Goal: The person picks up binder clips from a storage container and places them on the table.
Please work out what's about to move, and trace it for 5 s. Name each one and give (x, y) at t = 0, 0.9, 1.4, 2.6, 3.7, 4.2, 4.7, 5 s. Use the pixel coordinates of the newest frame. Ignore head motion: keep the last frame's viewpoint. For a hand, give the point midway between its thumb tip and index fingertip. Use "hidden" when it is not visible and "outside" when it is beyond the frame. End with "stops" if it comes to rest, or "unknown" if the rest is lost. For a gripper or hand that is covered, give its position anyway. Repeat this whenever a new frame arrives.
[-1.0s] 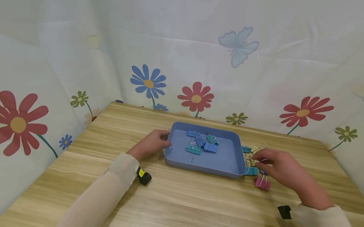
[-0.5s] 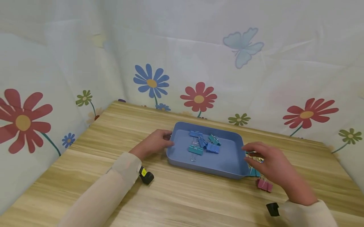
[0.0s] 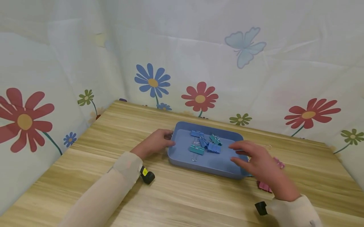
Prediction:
teal binder clip: (197, 150) (197, 150) (197, 150) (193, 152) (195, 154) (205, 153) (226, 158) (236, 161)
right hand: (232, 154) (212, 150) (203, 147) (196, 149) (199, 146) (209, 143) (230, 148) (241, 151)

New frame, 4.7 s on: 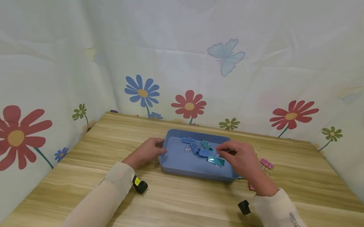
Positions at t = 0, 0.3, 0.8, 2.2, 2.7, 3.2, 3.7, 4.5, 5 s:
teal binder clip: (216, 161) (226, 164) (241, 171) (244, 189) (241, 187) (241, 184) stops
right hand: (219, 150) (229, 153) (243, 162) (246, 183) (247, 186) (248, 186) (248, 186) (243, 180) (236, 170)

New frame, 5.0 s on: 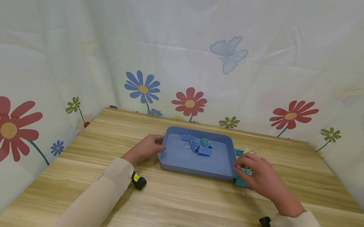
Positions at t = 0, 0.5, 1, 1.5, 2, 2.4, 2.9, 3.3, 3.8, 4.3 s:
blue binder clip: (205, 151) (205, 151) (205, 151) (205, 151) (205, 151) (205, 151) (205, 151) (204, 151) (205, 156) (206, 159)
right hand: (235, 168) (229, 157) (223, 146) (218, 140) (216, 135) (213, 134) (210, 135) (208, 137) (207, 142) (206, 147)

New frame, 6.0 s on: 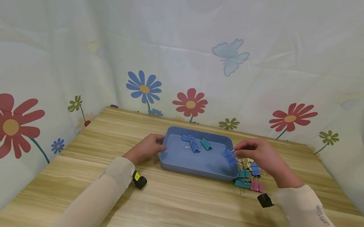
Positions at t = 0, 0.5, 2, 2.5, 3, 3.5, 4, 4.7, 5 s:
blue binder clip: (229, 157) (250, 158) (268, 182) (266, 181) stops
right hand: (236, 150) (256, 150) (275, 175) (273, 175) (273, 174) (279, 172) (279, 165) (265, 153) (259, 151)

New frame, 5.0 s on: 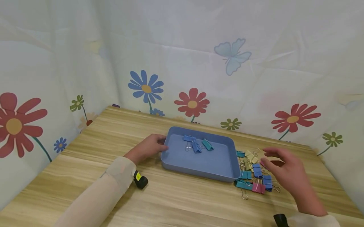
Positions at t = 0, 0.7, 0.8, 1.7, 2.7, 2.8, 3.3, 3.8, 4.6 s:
right hand: (262, 152) (258, 146) (257, 146) (243, 140) (223, 138) (222, 138) (211, 137) (202, 139) (193, 141)

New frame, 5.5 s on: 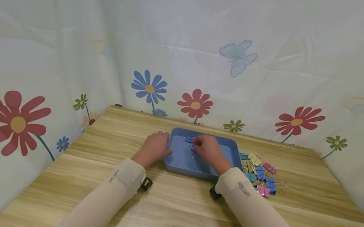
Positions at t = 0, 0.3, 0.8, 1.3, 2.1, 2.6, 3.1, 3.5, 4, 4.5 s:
blue binder clip: (195, 147) (195, 147) (202, 145) (220, 148) (265, 154) (285, 163) (287, 173) (285, 177) stops
right hand: (196, 144) (198, 143) (205, 141) (223, 144) (269, 149) (289, 157) (290, 167) (287, 171) stops

